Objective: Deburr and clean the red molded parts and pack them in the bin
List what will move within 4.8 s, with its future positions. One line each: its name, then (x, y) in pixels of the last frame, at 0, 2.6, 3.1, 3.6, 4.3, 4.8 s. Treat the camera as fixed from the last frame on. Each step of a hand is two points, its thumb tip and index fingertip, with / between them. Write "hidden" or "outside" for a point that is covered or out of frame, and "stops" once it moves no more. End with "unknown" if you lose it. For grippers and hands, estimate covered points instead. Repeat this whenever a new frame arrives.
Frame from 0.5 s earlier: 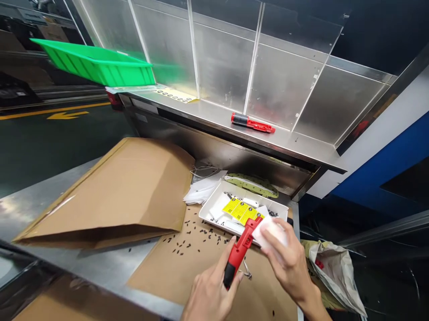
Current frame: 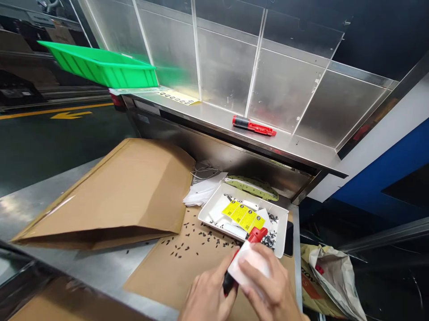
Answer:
red and black molded housing: (244, 256) hidden (262, 296) (261, 294) (262, 293) (256, 287)
white wiping cloth: (249, 264) (270, 256) (280, 302) (278, 280) (281, 288) (280, 276)
right hand: (258, 272)/(248, 254) (269, 266)/(262, 250) (278, 304)/(275, 288) (278, 297)/(272, 282) (278, 290)/(276, 277) (274, 287)/(272, 274)

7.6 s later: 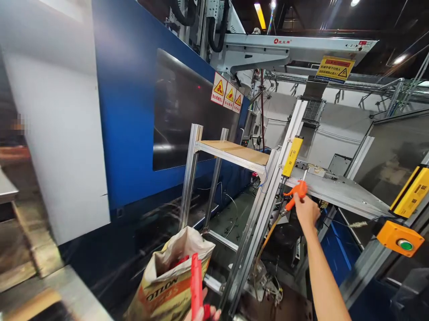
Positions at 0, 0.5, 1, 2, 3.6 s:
red and black molded housing: hidden (233, 267) (254, 285) (253, 293) (241, 276)
orange air blow gun: (297, 193) (299, 240) (302, 315) (310, 287) (287, 190)

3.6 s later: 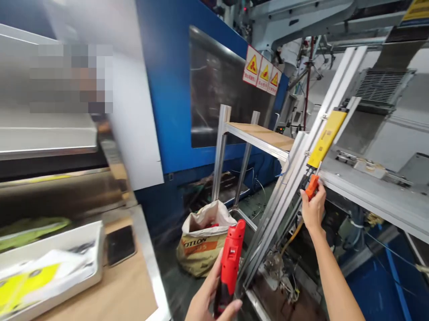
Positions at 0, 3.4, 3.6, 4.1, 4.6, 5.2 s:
red and black molded housing: (230, 266) outside outside outside outside outside
left hand: (232, 297)/(221, 254) outside outside outside outside outside
right hand: (302, 190)/(316, 182) outside outside outside outside outside

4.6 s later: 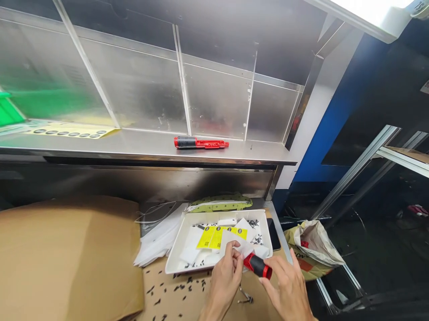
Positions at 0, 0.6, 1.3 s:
red and black molded housing: (249, 260) (247, 256) (251, 284)
white protective sleeve: (236, 247) (241, 253) (248, 280)
left hand: (240, 253)/(240, 248) (225, 264)/(233, 265) (242, 268)/(254, 267)
right hand: (267, 274)/(262, 266) (269, 274)/(267, 263) (265, 272)/(258, 274)

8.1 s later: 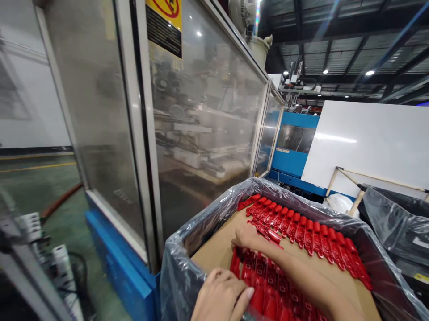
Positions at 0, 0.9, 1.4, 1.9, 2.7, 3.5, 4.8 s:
red molded shell: hidden (238, 244) (238, 250) (245, 251) (246, 243) (225, 242) (225, 242)
red molded shell: (248, 268) (248, 268) (248, 268) (248, 268) (248, 268) (243, 278) (225, 249)
left hand: (250, 288)/(247, 295) (238, 266)/(232, 258) (235, 290)/(220, 267) unknown

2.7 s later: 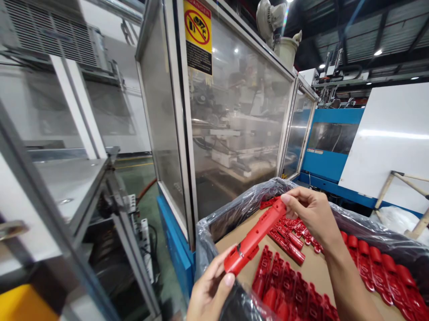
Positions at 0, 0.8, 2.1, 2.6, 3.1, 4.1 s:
red molded shell: (255, 236) (241, 233) stops
red molded shell: (262, 270) (261, 273) (231, 236) (226, 242) (238, 235) (250, 249)
left hand: (231, 268)/(236, 247) (239, 267)/(233, 238) unknown
right hand: (280, 195)/(283, 205) (259, 242)/(265, 239) (271, 214)/(264, 208) (268, 222)/(262, 213) (271, 204)/(270, 207) unknown

